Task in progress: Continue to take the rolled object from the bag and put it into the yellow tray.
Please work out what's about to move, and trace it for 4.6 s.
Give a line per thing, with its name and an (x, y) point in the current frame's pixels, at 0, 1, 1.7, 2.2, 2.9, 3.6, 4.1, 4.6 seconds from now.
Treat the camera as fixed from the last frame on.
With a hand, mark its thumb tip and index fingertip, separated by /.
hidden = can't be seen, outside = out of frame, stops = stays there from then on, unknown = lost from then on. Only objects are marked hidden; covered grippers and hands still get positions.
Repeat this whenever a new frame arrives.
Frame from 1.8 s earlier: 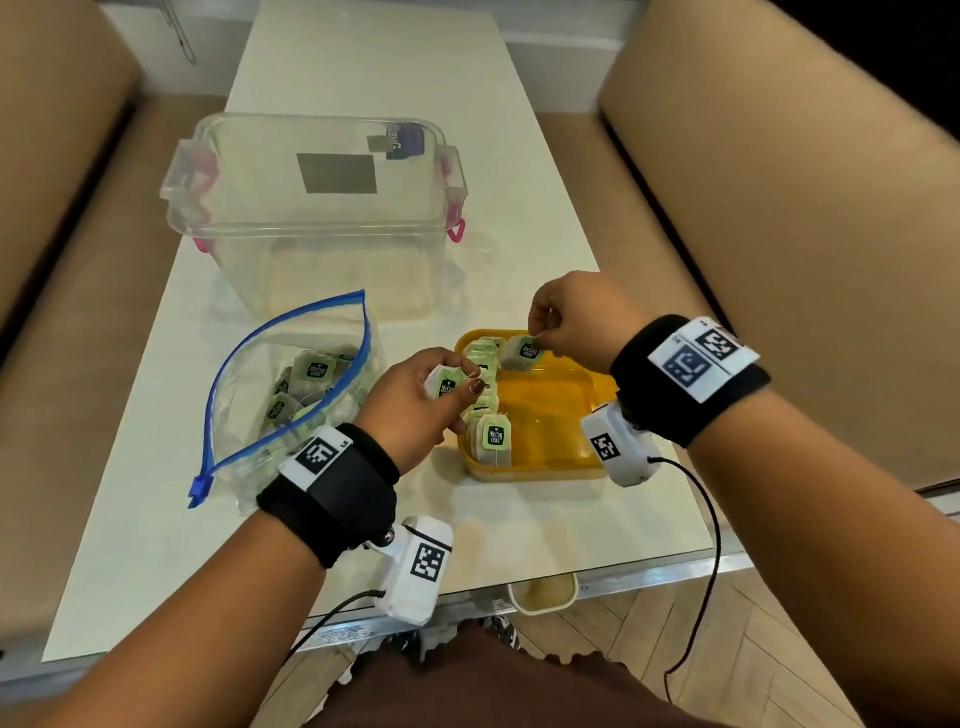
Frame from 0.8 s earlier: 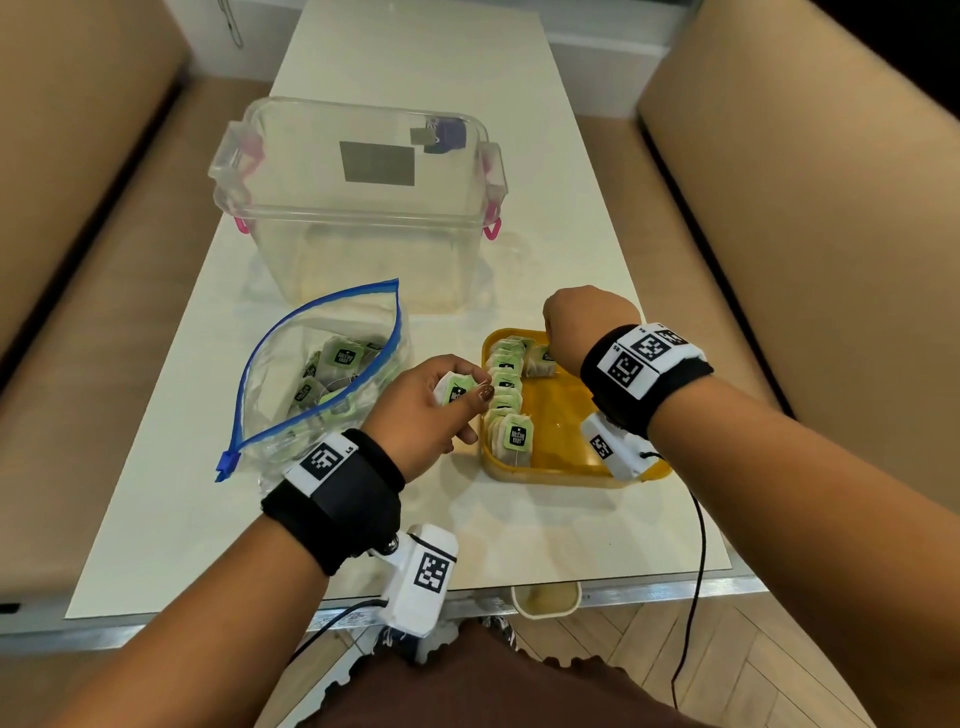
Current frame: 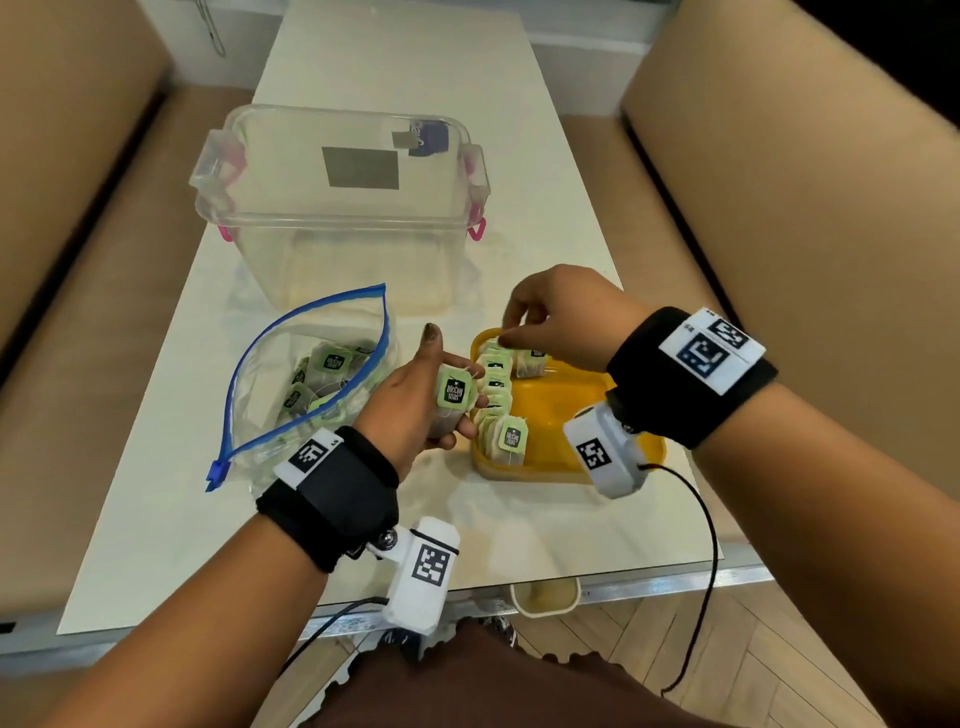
rolled tea bag with green tag: (453, 393) (467, 387) (453, 371) (472, 359) (519, 350) (529, 364) (527, 374) (527, 374)
rolled tea bag with green tag: hidden hidden hidden hidden (447, 375) (426, 383) (444, 380) (466, 365)
left hand: (433, 326)/(483, 371) (472, 344)/(473, 340) (436, 312)/(487, 328) (447, 329)/(470, 340) (485, 379)/(484, 372) (462, 381)/(466, 377) (466, 394)/(463, 359) (504, 369)/(489, 357)
right hand: (500, 335)/(510, 331) (477, 359)/(482, 345) (454, 378)/(455, 339) (481, 354)/(485, 351) (537, 333)/(542, 329) (550, 335)/(545, 339) (500, 338)/(512, 337) (481, 344)/(482, 342)

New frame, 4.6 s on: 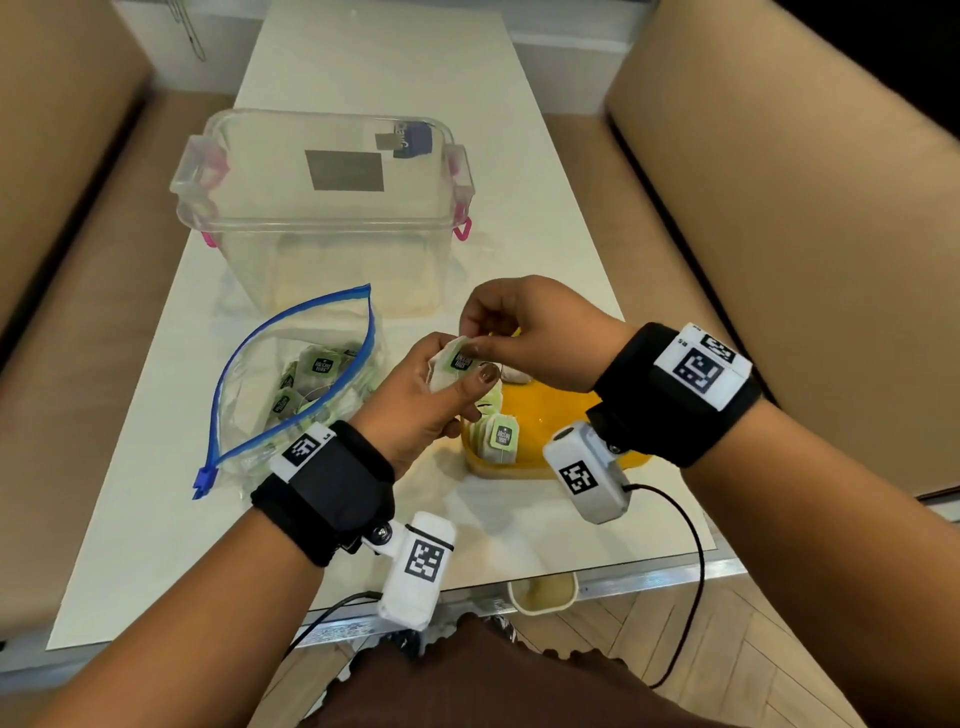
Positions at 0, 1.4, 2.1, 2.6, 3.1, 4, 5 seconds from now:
rolled tea bag with green tag: (454, 365) (480, 335) (529, 360) (516, 371) (520, 380) (520, 380) hidden
rolled tea bag with green tag: hidden (444, 370) (440, 370) (451, 375) (476, 372) (498, 364) (528, 368)
left hand: (492, 367)/(477, 356) (475, 368)/(472, 370) (436, 366)/(438, 365) (460, 377)/(457, 379) (463, 365)/(469, 359) (476, 371)/(482, 370) (470, 397)/(457, 384)
right hand: (469, 343)/(469, 341) (479, 340)/(489, 319) (552, 336)/(549, 344) (532, 343)/(531, 348) (478, 343)/(491, 353) (484, 326)/(470, 331) (544, 351)/(545, 355)

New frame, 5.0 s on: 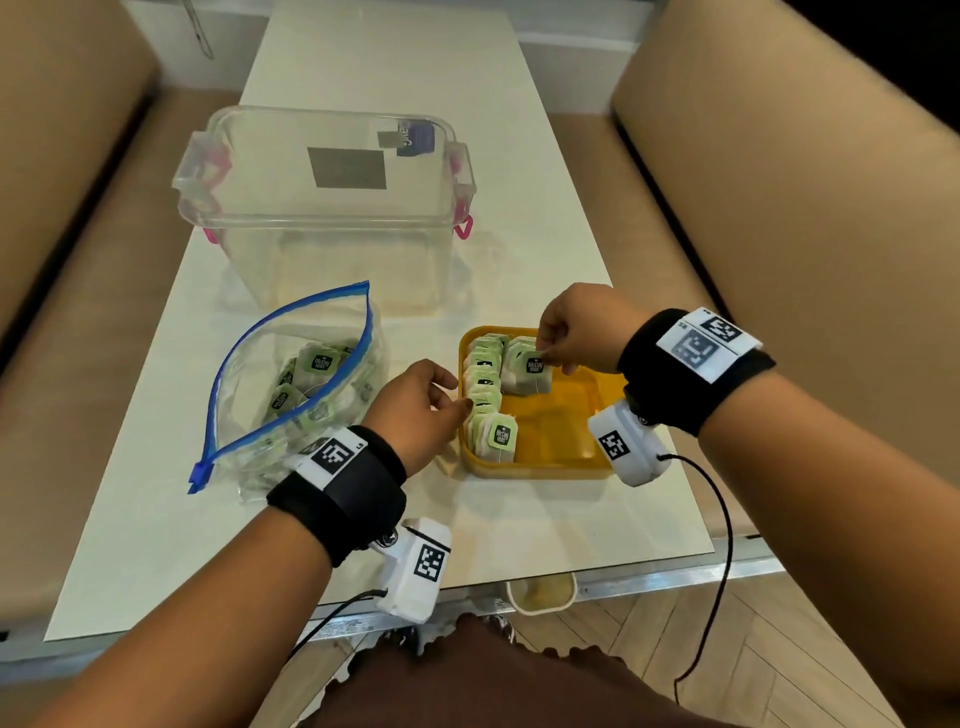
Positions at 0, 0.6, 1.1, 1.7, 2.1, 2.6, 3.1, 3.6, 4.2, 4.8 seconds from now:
clear zip bag with blue seal: (288, 386) (288, 386) (288, 386) (282, 425) (260, 405) (217, 423) (206, 419) (240, 415) stops
rolled tea bag with green tag: (526, 368) (517, 377) (518, 391) stops
rolled tea bag with green tag: hidden hidden hidden hidden hidden hidden (233, 403) (290, 375) (459, 340) (485, 368)
left hand: (468, 396)/(455, 383) (466, 409)/(457, 396) (472, 369)/(460, 365) (277, 391)/(277, 391) (228, 407)/(242, 323) (191, 431)/(225, 345) (176, 419)/(183, 334) (215, 298)/(268, 313) (459, 340)/(472, 334) (505, 376)/(504, 373)
right hand: (543, 351)/(544, 355) (534, 357)/(536, 361) (502, 315)/(508, 322) (289, 369)/(302, 380) (309, 393)/(297, 395) (267, 395)/(274, 387) (290, 388)/(285, 405) (310, 365)/(341, 382) (474, 361)/(479, 333) (490, 417)/(490, 347)

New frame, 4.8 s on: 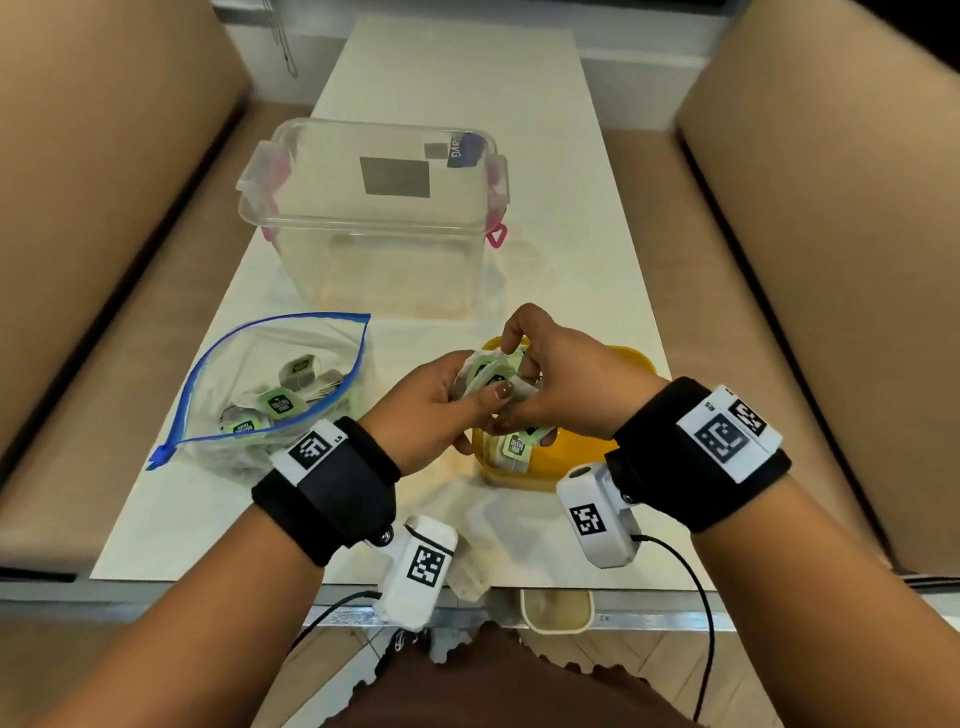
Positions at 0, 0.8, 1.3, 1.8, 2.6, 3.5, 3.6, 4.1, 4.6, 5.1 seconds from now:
rolled tea bag with green tag: (495, 372) (496, 364) (476, 351) (498, 363) (537, 401) (530, 403) (530, 403) (530, 403) hidden hidden
rolled tea bag with green tag: hidden hidden (432, 336) (459, 350) (436, 375) (484, 363) (490, 360) (535, 365) (541, 406) (541, 411)
rolled tea bag with green tag: hidden (453, 381) (425, 358) (449, 365) (428, 390) (457, 386) (452, 384) (445, 382) (434, 384) (435, 388)
left hand: (514, 382)/(514, 379) (487, 390)/(481, 385) (458, 348)/(457, 355) (481, 361)/(482, 369) (457, 381)/(460, 379) (493, 396)/(485, 383) (491, 389)/(485, 387) (477, 386)/(476, 382) (462, 381)/(464, 387) (463, 384)/(465, 394)
right hand: (498, 421)/(505, 353) (499, 352)/(500, 348) (494, 371)/(497, 373) (514, 342)/(513, 342) (568, 387)/(563, 383) (494, 354)/(494, 352) (503, 351)/(509, 344) (548, 350)/(543, 355) (554, 383)/(554, 386) (554, 390)/(552, 392)

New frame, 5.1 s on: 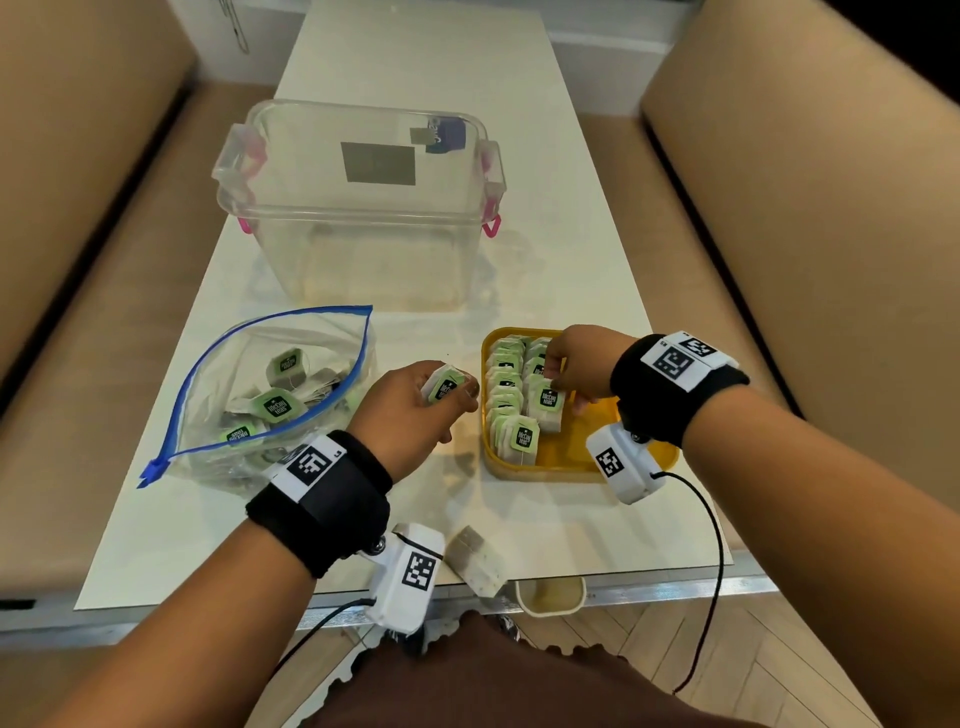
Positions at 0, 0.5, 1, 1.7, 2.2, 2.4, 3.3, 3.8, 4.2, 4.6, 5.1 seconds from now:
rolled tea bag with green tag: (444, 384) (455, 379) (524, 363) (554, 447) (544, 413) (542, 406) (541, 406) (541, 406) (541, 406) (541, 406) hidden
rolled tea bag with green tag: (475, 561) (475, 561) (475, 561) (475, 561) (475, 561) (475, 561) (477, 557) (467, 556) (493, 519) (579, 428) (548, 422)
left hand: (473, 379)/(474, 389) (494, 401)/(469, 355) (512, 400)/(492, 370) (503, 414)/(484, 380) (502, 413)/(485, 379) (501, 414)/(485, 379) (474, 536)/(481, 520) (459, 551)/(473, 528) (471, 455)/(468, 447) (493, 424)/(484, 398) (491, 430)/(484, 398)
right hand: (556, 380)/(554, 382) (535, 344)/(549, 349) (536, 358)/(539, 355) (559, 439)/(566, 429) (544, 405)/(561, 403) (543, 399)/(555, 385) (509, 548)/(504, 537) (489, 590)/(480, 564) (514, 511)/(513, 512) (579, 412)/(584, 409) (546, 407)/(546, 402)

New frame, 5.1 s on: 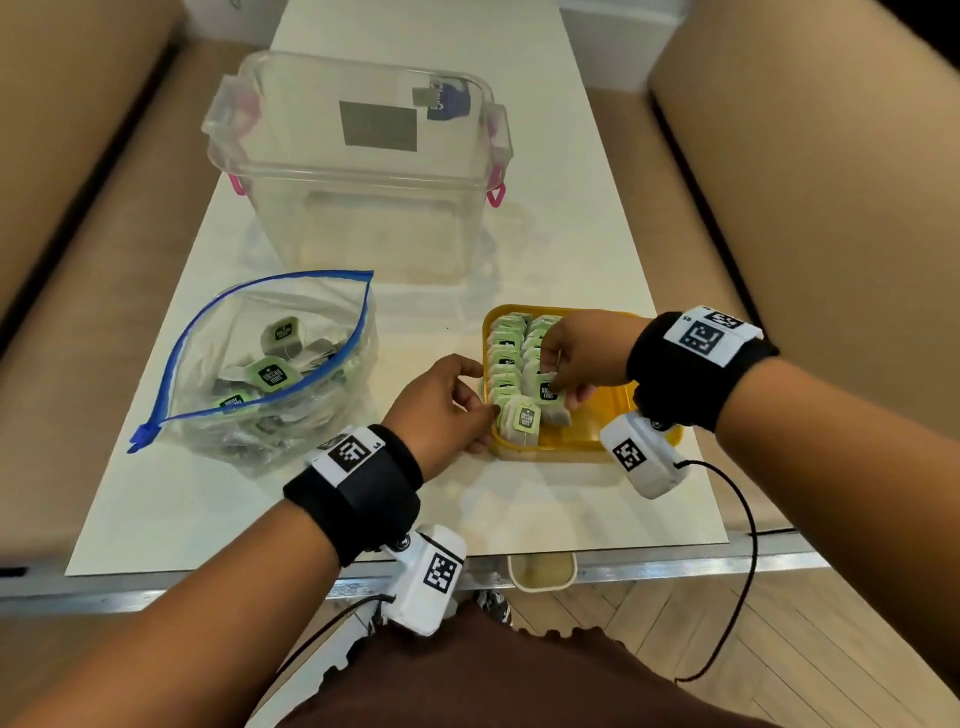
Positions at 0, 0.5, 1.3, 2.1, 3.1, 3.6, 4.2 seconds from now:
clear zip bag with blue seal: (264, 368) (264, 368) (264, 368) (251, 394) (214, 365) (249, 334) (249, 334)
bunch of green-tagged tea bags: hidden hidden hidden hidden (268, 337) (361, 242) (480, 280)
left hand: (492, 405)/(485, 372) (492, 405)/(485, 372) (463, 311)/(460, 279) (212, 410)/(241, 355) (188, 369)/(211, 319) (270, 225)/(324, 227) (468, 279)/(484, 296)
right hand: (548, 383)/(548, 378) (551, 378)/(553, 374) (482, 317)/(499, 313) (271, 388)/(289, 386) (279, 337)/(276, 337) (350, 251)/(354, 248) (467, 303)/(474, 293)

